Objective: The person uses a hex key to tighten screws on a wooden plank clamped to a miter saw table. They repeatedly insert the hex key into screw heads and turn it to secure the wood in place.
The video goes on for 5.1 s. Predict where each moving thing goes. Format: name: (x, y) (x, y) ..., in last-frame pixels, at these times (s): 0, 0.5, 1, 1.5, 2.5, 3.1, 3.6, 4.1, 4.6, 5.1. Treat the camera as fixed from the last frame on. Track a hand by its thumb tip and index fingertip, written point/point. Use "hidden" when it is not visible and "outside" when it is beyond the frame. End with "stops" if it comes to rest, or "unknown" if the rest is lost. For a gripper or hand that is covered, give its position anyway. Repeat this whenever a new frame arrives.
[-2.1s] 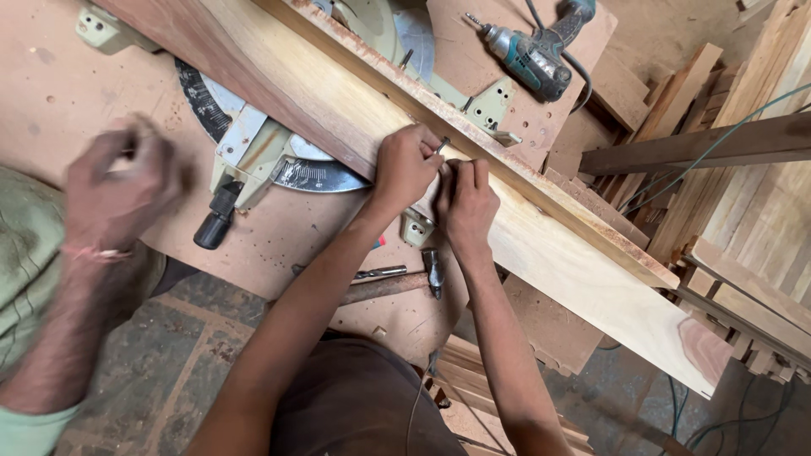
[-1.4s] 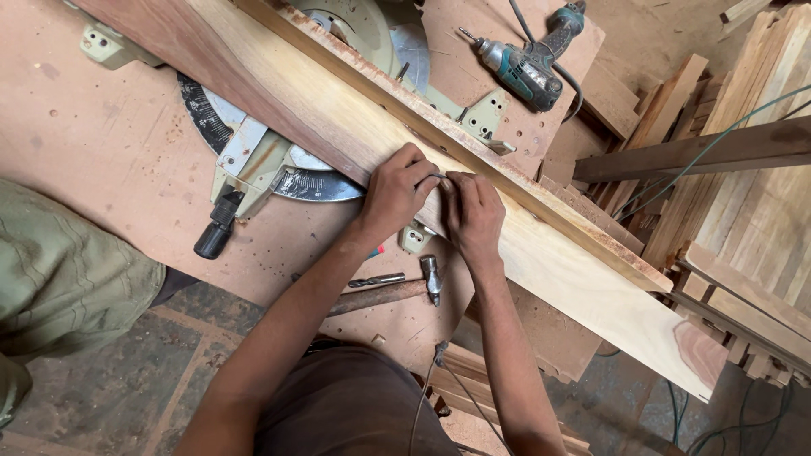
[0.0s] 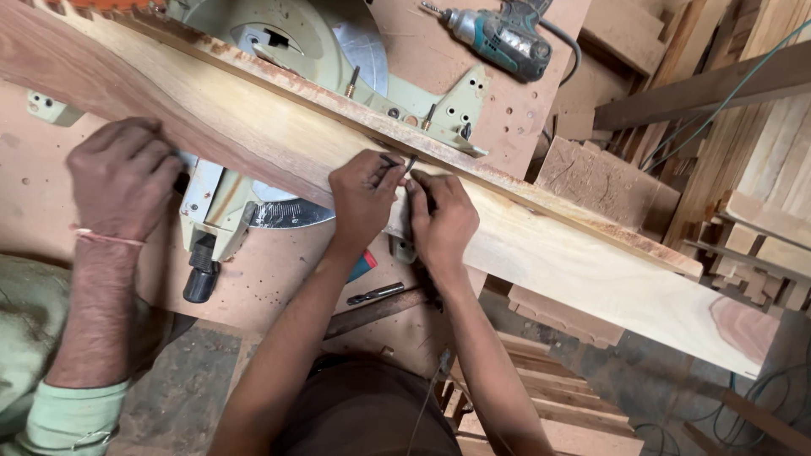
black L-shaped hex key: (405, 168) (401, 165) (403, 166) (402, 161) (403, 169) (414, 167) (403, 158) (395, 176) (394, 185) (387, 187)
left hand: (400, 165)/(397, 168) (402, 167)/(400, 164) (404, 168)/(403, 165) (406, 166)/(400, 165) (409, 169)/(407, 168) (417, 169)/(419, 165) (409, 164)/(401, 161) (409, 175)/(406, 164) (396, 192)/(392, 184) (388, 199)/(392, 198)
right hand: (418, 184)/(420, 175) (418, 166)/(424, 169) (419, 167)/(426, 170) (424, 164)/(428, 170) (425, 168)/(427, 172) (428, 181)/(429, 164) (410, 166)/(454, 148) (441, 120)/(424, 93) (420, 148)/(408, 137) (400, 153)/(396, 146)

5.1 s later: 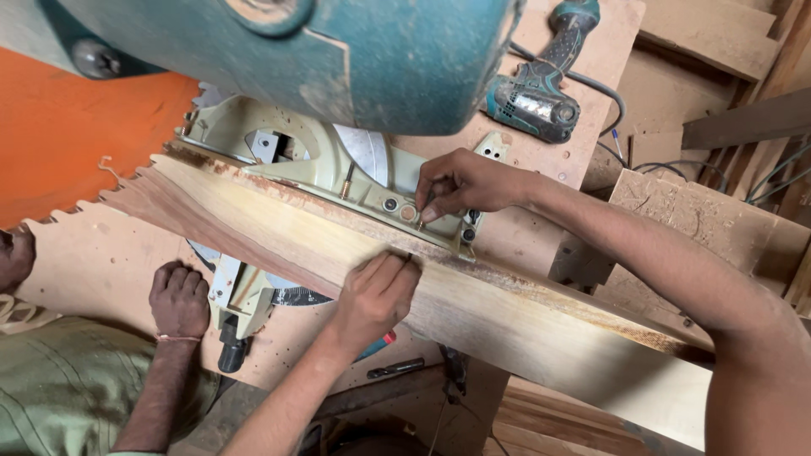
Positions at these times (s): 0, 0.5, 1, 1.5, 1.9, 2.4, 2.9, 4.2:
black L-shaped hex key: (409, 257) (401, 254) (402, 247) (420, 266) (423, 266) (428, 259) (427, 262) (408, 250)
left hand: (412, 268)/(414, 269) (420, 284)/(425, 270) (430, 280)/(424, 272) (436, 275)/(397, 269) (439, 272)/(391, 260) (428, 281)/(431, 272) (429, 284)/(430, 274) (411, 252)/(413, 246)
right hand: (426, 219)/(423, 210) (414, 219)/(413, 205) (411, 213)/(408, 196) (413, 220)/(412, 206) (419, 220)/(418, 206) (421, 216)/(417, 200) (415, 217)/(415, 203) (451, 204)/(447, 188)

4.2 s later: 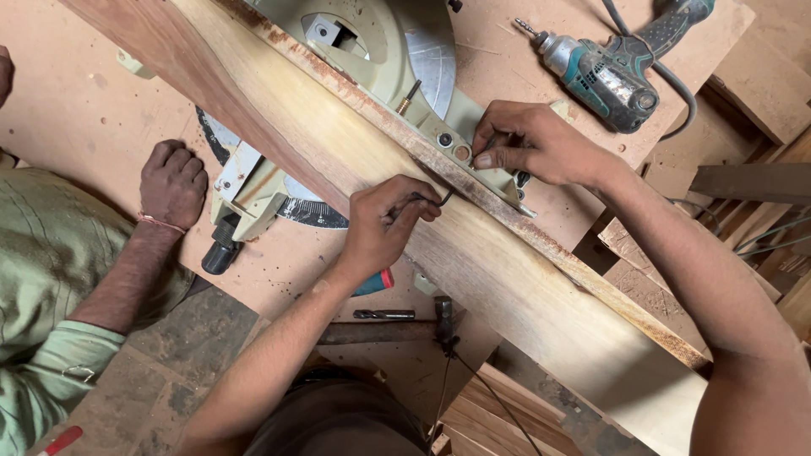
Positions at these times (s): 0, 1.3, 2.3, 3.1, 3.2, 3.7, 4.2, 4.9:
black L-shaped hex key: (424, 199) (430, 196) (446, 197) (436, 192) (433, 193) (436, 189) (420, 196) (424, 189)
left hand: (426, 202)/(430, 196) (427, 199)/(435, 193) (452, 223)/(456, 219) (451, 235)/(449, 230) (451, 237)/(449, 230) (456, 232)/(457, 222) (420, 202)/(425, 198) (419, 189)/(425, 184)
right hand: (480, 165)/(480, 149) (481, 165)/(481, 148) (477, 162)/(475, 148) (464, 159)/(463, 142) (461, 160)/(460, 144) (465, 156)/(463, 140) (463, 162)/(462, 146) (472, 163)/(473, 146)

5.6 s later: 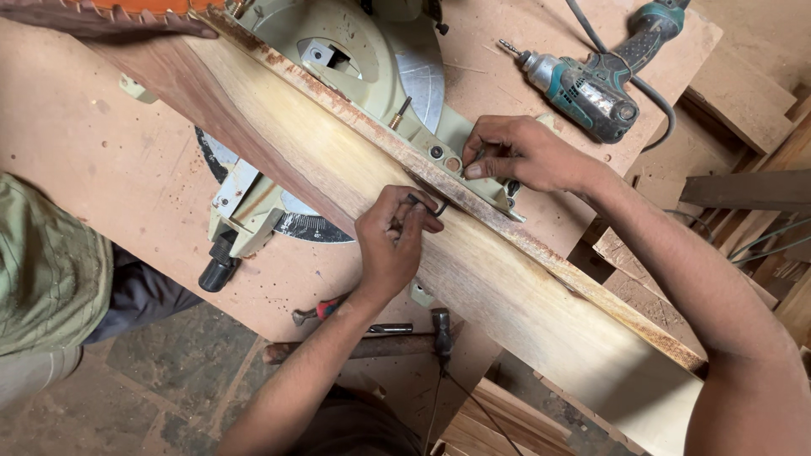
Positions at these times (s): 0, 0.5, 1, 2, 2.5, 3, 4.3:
black L-shaped hex key: (424, 205) (424, 209) (423, 211) (441, 211) (428, 216) (428, 222) (426, 208)
left hand: (420, 205)/(425, 201) (418, 205)/(425, 203) (427, 213)/(427, 208) (465, 239)/(453, 232) (436, 247)/(439, 237) (450, 257)/(448, 244) (446, 245)/(446, 236)
right hand: (471, 177)/(470, 162) (471, 178)/(470, 164) (471, 179)/(468, 165) (470, 175)/(466, 161) (456, 179)/(451, 163) (458, 181)/(454, 167) (451, 175)/(449, 159)

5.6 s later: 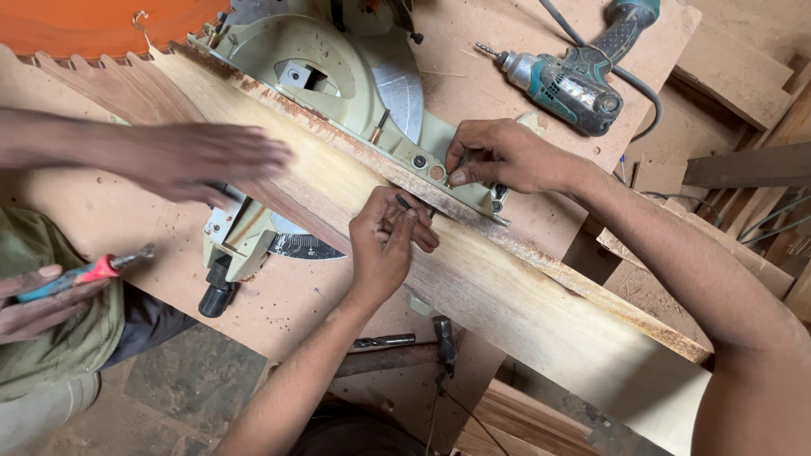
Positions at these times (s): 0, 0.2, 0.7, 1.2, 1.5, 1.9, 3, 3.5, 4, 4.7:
black L-shaped hex key: (407, 206) (405, 206) (424, 215) (437, 207) (440, 206) (441, 202) (445, 216) (446, 216) (448, 217) (435, 219)
left hand: (411, 207)/(413, 206) (408, 208)/(413, 204) (413, 204)/(416, 202) (434, 204)/(436, 202) (440, 203)/(440, 201) (441, 197)/(441, 202) (440, 216)/(438, 216) (470, 242)/(466, 238) (473, 247)/(467, 238) (447, 274)/(436, 275)
right hand: (455, 186)/(454, 169) (456, 186)/(454, 169) (465, 181)/(462, 166) (483, 171)/(480, 154) (489, 167)/(484, 150) (490, 167)/(484, 152) (484, 175)/(481, 162) (482, 180)/(477, 168) (479, 176)/(475, 162) (462, 179)/(458, 164)

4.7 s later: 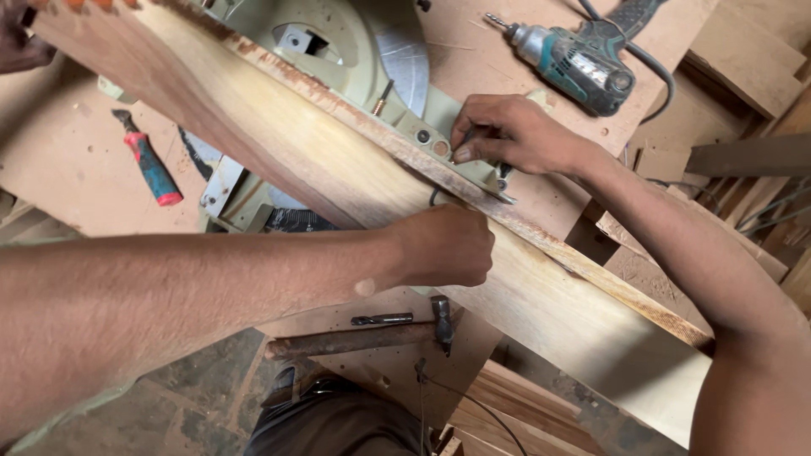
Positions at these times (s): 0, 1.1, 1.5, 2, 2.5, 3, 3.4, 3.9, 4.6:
black L-shaped hex key: (435, 198) (438, 208) (442, 215) (442, 211) (471, 241) (428, 192) (434, 196) (431, 187) (435, 197)
left hand: (445, 253)/(434, 254) (465, 235)/(459, 223) (445, 263)/(464, 235) (458, 247)/(464, 225) (477, 252)/(473, 248) (418, 183)/(421, 181) (428, 190)/(431, 190) (425, 181)/(429, 182) (434, 194)/(440, 194)
right hand: (464, 157)/(460, 142) (461, 163)/(458, 146) (462, 157)/(454, 145) (466, 156)/(459, 143) (473, 155)/(470, 142) (478, 159)/(473, 142) stops

